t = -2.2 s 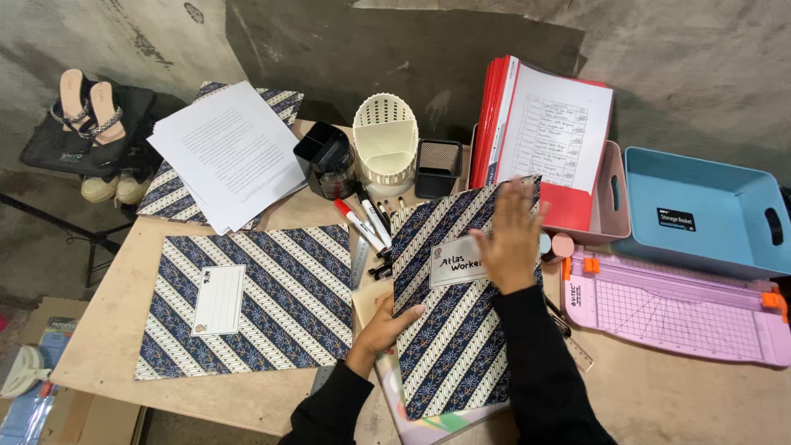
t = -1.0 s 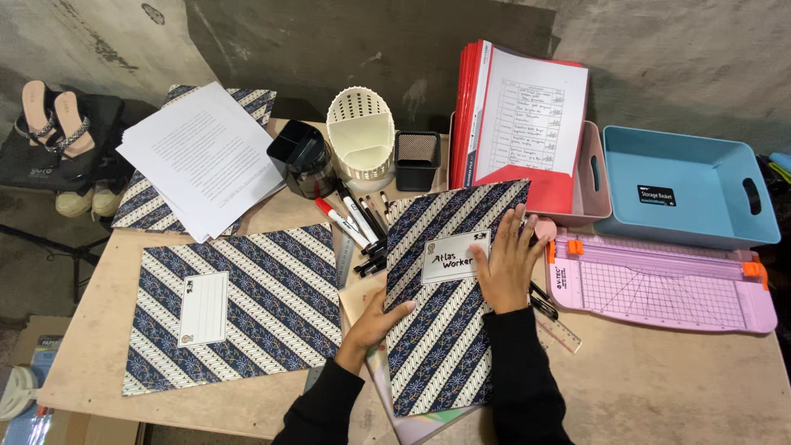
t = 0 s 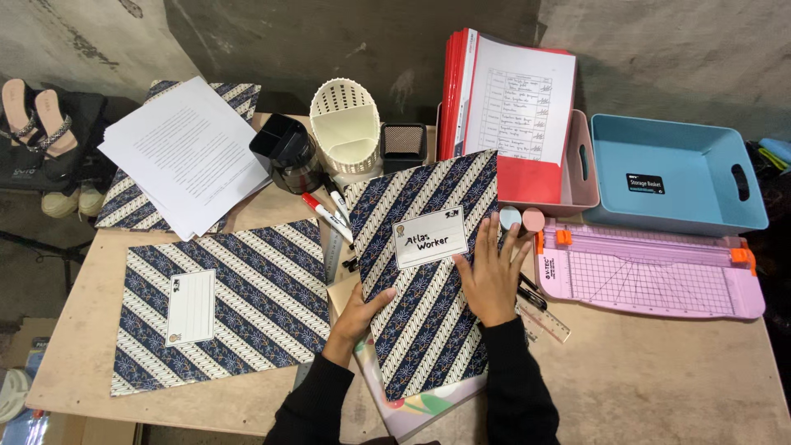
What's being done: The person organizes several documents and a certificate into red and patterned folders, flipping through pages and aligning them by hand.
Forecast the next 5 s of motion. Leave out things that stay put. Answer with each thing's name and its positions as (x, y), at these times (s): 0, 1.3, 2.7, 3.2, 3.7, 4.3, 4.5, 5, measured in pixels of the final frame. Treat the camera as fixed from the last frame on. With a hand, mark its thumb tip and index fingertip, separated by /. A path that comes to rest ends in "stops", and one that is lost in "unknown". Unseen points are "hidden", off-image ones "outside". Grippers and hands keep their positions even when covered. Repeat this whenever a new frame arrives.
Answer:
navy and cream striped folder labeled "Atlas Worker": (430, 272) (429, 263) (403, 242) (398, 241) (402, 241) (381, 240) (382, 240) (398, 245)
left hand: (393, 292)/(393, 275) (350, 279)/(388, 272) (339, 273)/(362, 257) (360, 275)/(365, 261) (374, 280)/(358, 262) (364, 282)/(359, 264) (364, 282)/(359, 265) (372, 285)/(368, 267)
right hand: (455, 254)/(489, 219) (346, 336)/(367, 276) (388, 322)/(404, 270) (462, 269)/(498, 235) (410, 306)/(426, 270) (461, 290)/(489, 250) (462, 289)/(497, 251) (393, 347)/(397, 295)

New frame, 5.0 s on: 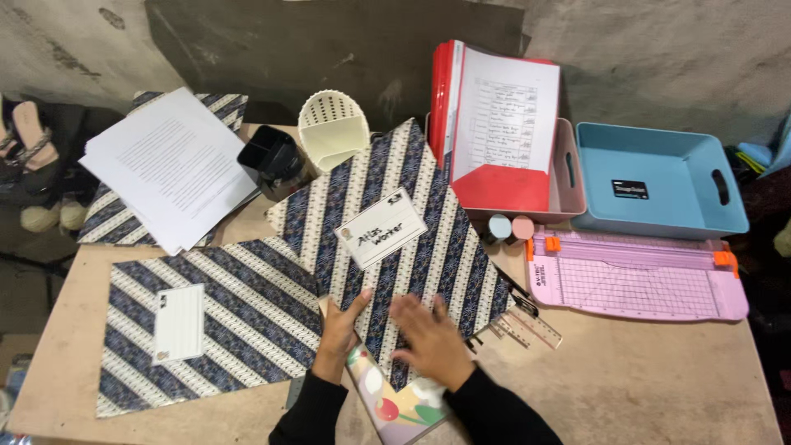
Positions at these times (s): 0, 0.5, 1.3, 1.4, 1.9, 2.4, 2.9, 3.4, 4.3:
navy and cream striped folder labeled "Atlas Worker": (392, 253) (390, 259) (430, 264) (423, 265) (424, 268) (432, 269) (427, 268) (426, 269) (424, 275)
left hand: (367, 294)/(363, 276) (366, 298)/(365, 283) (482, 325)/(470, 275) (478, 323)/(467, 281) (458, 340)/(455, 293) (373, 307)/(350, 267) (454, 356)/(452, 309) (432, 321)/(414, 274) (431, 313)/(407, 264)
right hand: (390, 355)/(393, 303) (450, 297)/(469, 259) (481, 294)/(461, 273) (468, 285)/(462, 273) (470, 281)/(465, 267) (471, 282)/(474, 260) (477, 278)/(474, 261) (482, 275)/(476, 260) (482, 296)/(481, 260)

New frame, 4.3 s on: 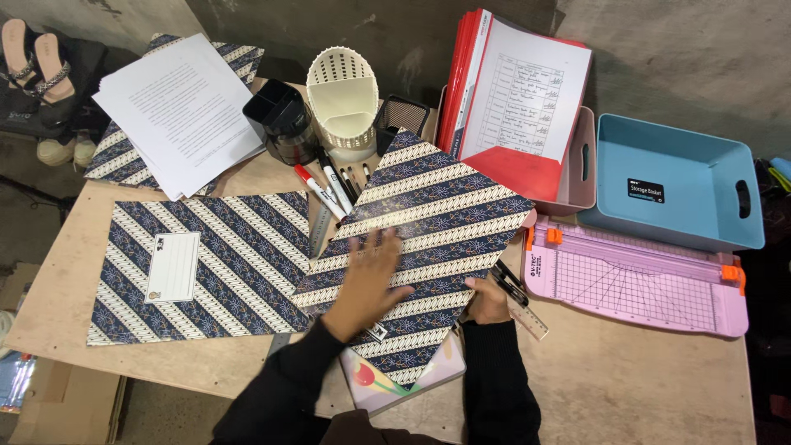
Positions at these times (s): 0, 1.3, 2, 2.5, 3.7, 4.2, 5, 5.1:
navy and cream striped folder labeled "Atlas Worker": (413, 251) (401, 251) (398, 251) (395, 252) (392, 255) (394, 250) (397, 254) (399, 255)
left hand: (413, 289)/(396, 238) (494, 309)/(507, 261) (422, 241)/(410, 189) (467, 230)/(473, 186) (383, 183)/(390, 152) (451, 293)/(449, 244) (369, 265)/(353, 230) (392, 281)/(376, 242)
right hand: (467, 279)/(473, 244) (444, 275)/(448, 245) (448, 279)/(444, 256) (446, 281)/(444, 253) (442, 280)/(438, 257) (447, 280)/(446, 250) (447, 282)/(444, 259) (447, 282)/(442, 258)

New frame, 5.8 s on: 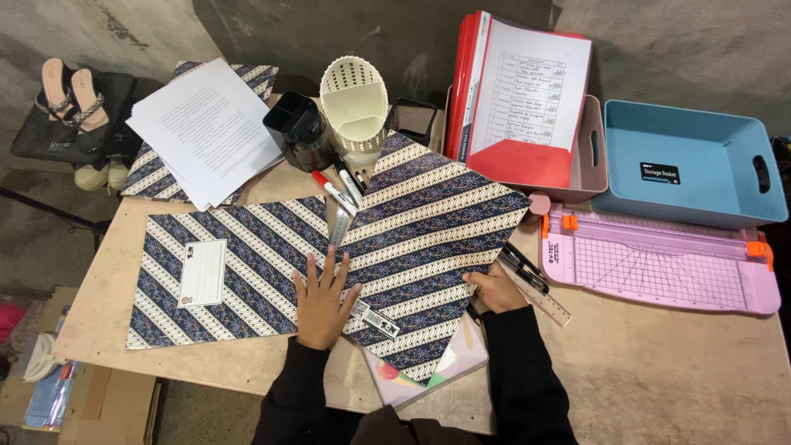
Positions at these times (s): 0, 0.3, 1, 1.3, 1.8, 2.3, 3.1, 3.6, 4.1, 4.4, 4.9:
navy and cream striped folder labeled "Atlas Worker": (415, 251) (415, 251) (420, 248) (419, 251) (399, 246) (363, 251) (391, 290) (395, 297) (394, 287) (345, 256) (354, 249)
left hand: (363, 287)/(350, 254) (390, 292)/(373, 261) (409, 323)/(396, 280) (411, 304)/(389, 258) (441, 327)/(419, 262) (275, 302)/(297, 265) (347, 228)/(355, 208) (341, 257)/(350, 245) (282, 244)/(288, 230) (227, 250)/(226, 235) (250, 247)/(251, 234)
right hand: (466, 275)/(460, 253) (466, 274)/(463, 251) (468, 278)/(465, 253) (468, 282)/(466, 256) (448, 297)/(437, 276) (471, 212)/(477, 178) (443, 220)/(452, 196) (392, 239)/(408, 212) (453, 204)/(451, 193) (443, 253)/(450, 255) (424, 289)/(436, 253)

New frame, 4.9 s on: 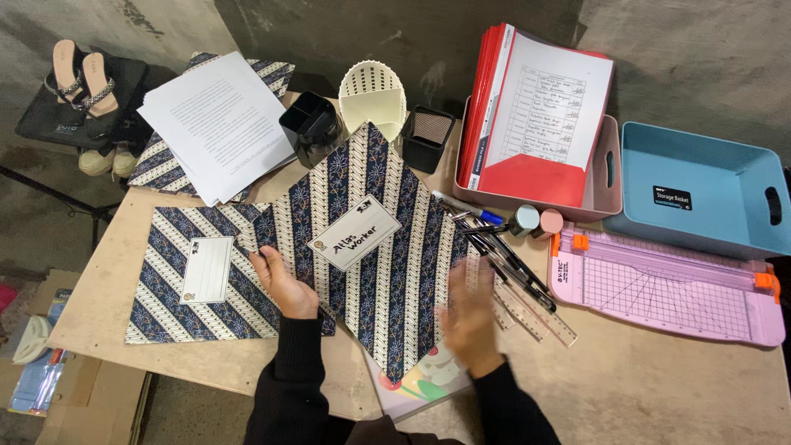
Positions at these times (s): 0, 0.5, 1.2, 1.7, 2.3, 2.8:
navy and cream striped folder labeled "Atlas Worker": (367, 256) (380, 262) (406, 296) (397, 301) (427, 238) (412, 255)
left hand: (263, 248)/(265, 234) (288, 235)/(294, 221) (329, 228)/(336, 217) (301, 232)/(307, 215) (353, 264)/(355, 242) (349, 279)/(346, 261)
right hand: (438, 303)/(454, 268) (457, 287)/(492, 244) (406, 291)/(429, 237) (450, 279)/(455, 262) (477, 264)/(501, 242) (462, 276)/(471, 262)

